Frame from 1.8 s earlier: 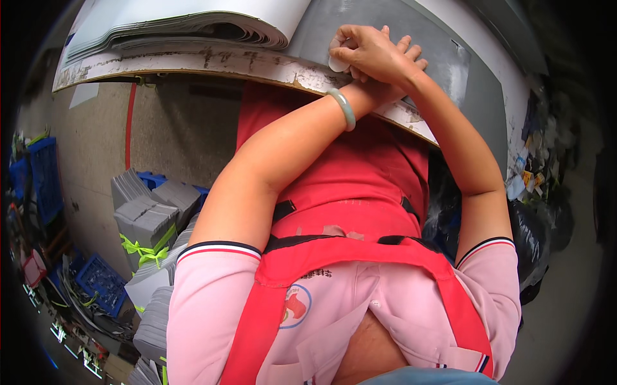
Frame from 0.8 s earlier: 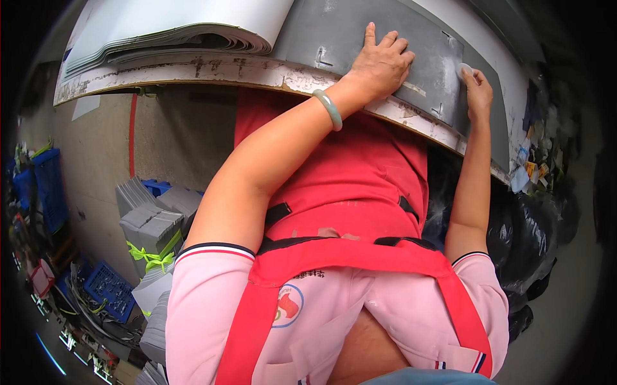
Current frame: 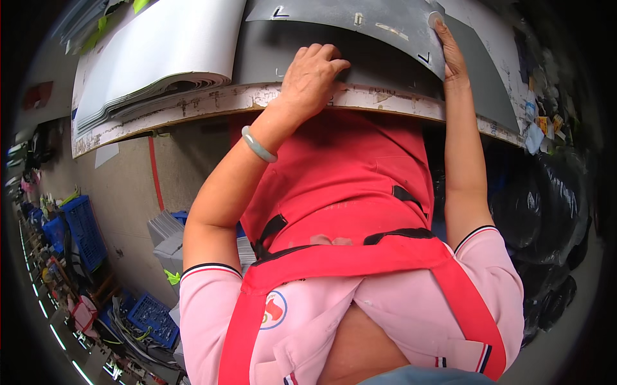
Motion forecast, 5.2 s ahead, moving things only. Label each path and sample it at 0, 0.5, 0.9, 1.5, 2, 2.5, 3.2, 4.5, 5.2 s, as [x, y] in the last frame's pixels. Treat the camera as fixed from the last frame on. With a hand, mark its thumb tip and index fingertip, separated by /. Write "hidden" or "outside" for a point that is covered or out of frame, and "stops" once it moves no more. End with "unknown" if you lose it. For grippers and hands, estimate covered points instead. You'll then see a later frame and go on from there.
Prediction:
white round tailor's chalk: [435, 19] [433, 22] [431, 24] [431, 24] [464, 28] [467, 43] [492, 47] [433, 30] [424, 29]
dark gray slotted template: [357, 12] [358, 22] [356, 26] [354, 25] [385, 11] [362, 15] outside [346, 36] [342, 44]
gray sheet with white backing: [371, 64] [371, 64] [371, 64] [371, 64] [371, 64] [514, 53] [182, 20] [171, 48] [176, 44]
left hand: [347, 83]/[352, 65] [333, 77]/[335, 68] [336, 79]/[337, 68] [314, 77]/[335, 65] [428, 89]/[436, 86] [425, 18]/[423, 9] [83, 55]/[86, 58] [100, 90]/[78, 102] [292, 83]/[297, 69]
right hand: [439, 24]/[428, 19] [434, 24]/[423, 17] [432, 25]/[422, 18] [432, 25]/[421, 17] [469, 33]/[450, 23] [473, 48]/[457, 34] [489, 48]/[474, 35] [433, 30]/[426, 30] [427, 32]/[429, 38]

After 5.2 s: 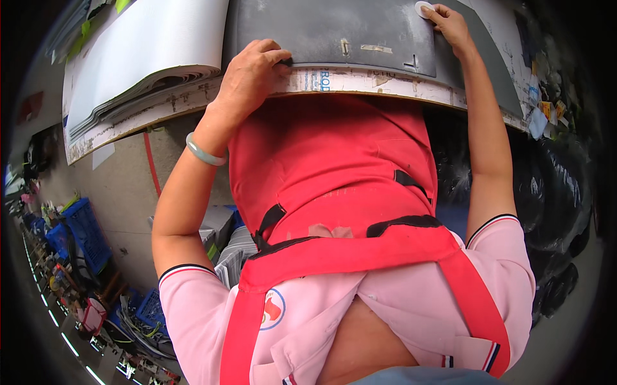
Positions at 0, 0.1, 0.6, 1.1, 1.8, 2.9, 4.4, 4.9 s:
white round tailor's chalk: [423, 9] [425, 9] [427, 16] [428, 11] [420, 58] [431, 32] outside outside
left hand: [285, 67]/[289, 53] [283, 66]/[289, 53] [283, 65]/[289, 56] [299, 60]/[299, 53] [366, 36]/[371, 25] [367, 32]/[373, 21] [370, 37]/[374, 24] [372, 39]/[375, 24]
right hand: [427, 12]/[429, 18] [427, 12]/[429, 19] [428, 14]/[430, 20] [425, 12]/[428, 16] [422, 58]/[420, 57] [424, 31]/[422, 29] outside outside

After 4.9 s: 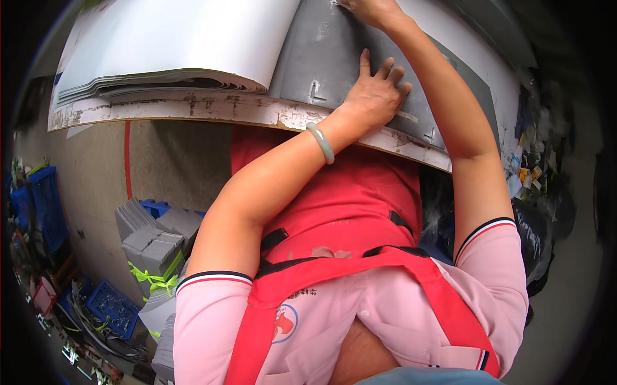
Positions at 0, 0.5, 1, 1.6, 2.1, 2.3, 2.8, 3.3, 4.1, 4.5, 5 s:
white round tailor's chalk: [337, 2] [344, 6] [324, 86] [318, 85] [419, 60] [456, 81] [471, 90] [476, 87] [470, 93] [462, 88] [474, 96]
dark gray slotted template: [371, 60] [371, 60] [371, 60] [371, 60] [371, 60] [371, 60] [398, 72] [409, 64] [401, 75] [389, 73] [408, 76]
left hand: [400, 97]/[407, 84] [406, 99]/[412, 85] [405, 99]/[411, 83] [402, 97]/[409, 80] [403, 90]/[407, 79] [404, 92]/[407, 80] [414, 158]/[424, 154] [379, 118]/[384, 107] [373, 110]/[371, 107] [361, 109]/[367, 104] [395, 117]/[415, 115]
right hand: outside [348, 2]/[349, 4] [320, 75]/[325, 76] [314, 89]/[319, 78] [421, 63]/[423, 62] [455, 75]/[455, 76] [471, 90]/[463, 82] [479, 94]/[463, 74] [472, 96]/[458, 80] [466, 91]/[449, 76] [477, 100]/[462, 82]

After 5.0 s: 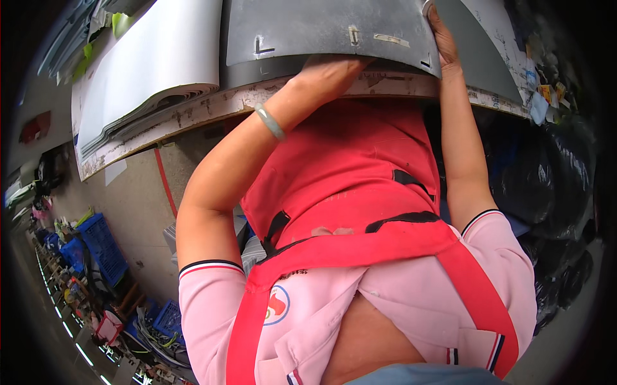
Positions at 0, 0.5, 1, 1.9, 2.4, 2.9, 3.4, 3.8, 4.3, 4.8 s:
white round tailor's chalk: [427, 7] [454, 25] [458, 37] [403, 1] [397, 4] [396, 12] [394, 13] [393, 4] [395, 30] [396, 62]
dark gray slotted template: [335, 19] [336, 24] [364, 21] [331, 23] [319, 39] [320, 42] [320, 39] [326, 30] [315, 31] [315, 31]
gray sheet with white backing: [376, 66] [503, 34] [228, 10] [146, 79] stops
left hand: [348, 63]/[369, 52] [384, 35]/[389, 30] [99, 10]/[105, 7] [221, 61]/[220, 53] [270, 84]/[264, 76] [268, 82]/[263, 78] [268, 82]/[262, 79] [294, 71]/[288, 59] [336, 41]/[330, 37] [342, 40]/[340, 26]
right hand: [432, 9]/outside [454, 21]/[438, 10] [456, 35]/[440, 26] outside/[403, 2] [397, 5]/[403, 11] [397, 6]/[402, 11] [396, 6]/[403, 13] [394, 5]/[399, 8] [396, 26]/[393, 28] [398, 61]/[398, 60]

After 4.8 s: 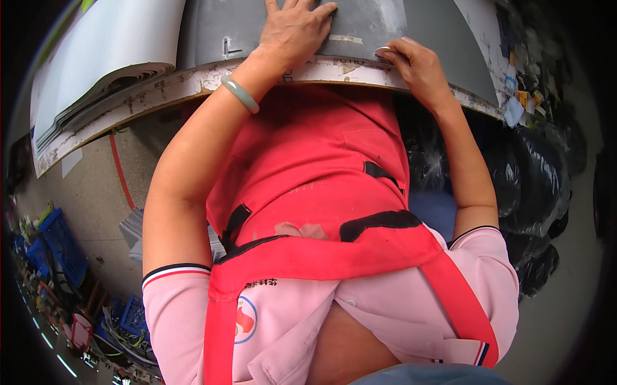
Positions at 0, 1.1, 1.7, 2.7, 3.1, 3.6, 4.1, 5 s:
white round tailor's chalk: [385, 52] outside outside outside outside [244, 13] [243, 53] outside
right hand: [388, 52]/[387, 50] outside outside outside outside [228, 10]/[237, 9] [239, 46]/[247, 44] outside

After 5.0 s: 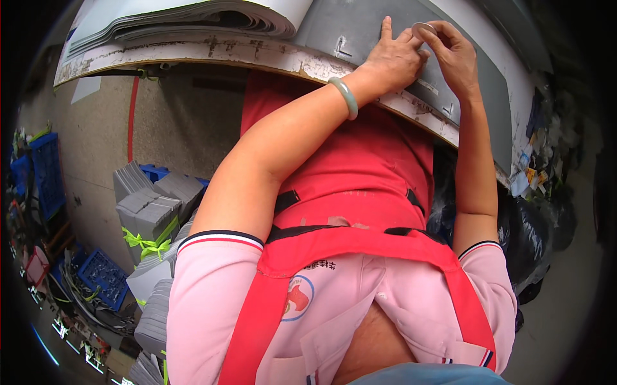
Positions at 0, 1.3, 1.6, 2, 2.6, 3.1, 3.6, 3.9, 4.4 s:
white round tailor's chalk: [423, 30] [481, 64] [481, 64] [485, 70] [475, 62] [505, 95] [499, 119] [494, 103] [475, 69]
dark gray slotted template: [390, 40] [408, 33] [406, 37] [412, 41] [398, 31] [411, 42] [451, 66] [428, 59] [406, 36]
gray sheet with white backing: [495, 106] [495, 106] [495, 106] [495, 106] [495, 106] [522, 135] [372, 13] outside outside
left hand: [421, 60]/[425, 49] [379, 73]/[388, 64] [381, 75]/[385, 64] [403, 88]/[402, 73] [374, 66]/[395, 64] [464, 98]/[472, 96] unknown
right hand: [419, 31]/[419, 29] [482, 68]/[467, 58] [482, 66]/[472, 52] [491, 76]/[480, 61] [485, 69]/[471, 54] [509, 101]/[501, 87] [498, 110]/[488, 95] [495, 108]/[485, 93] [475, 68]/[470, 67]

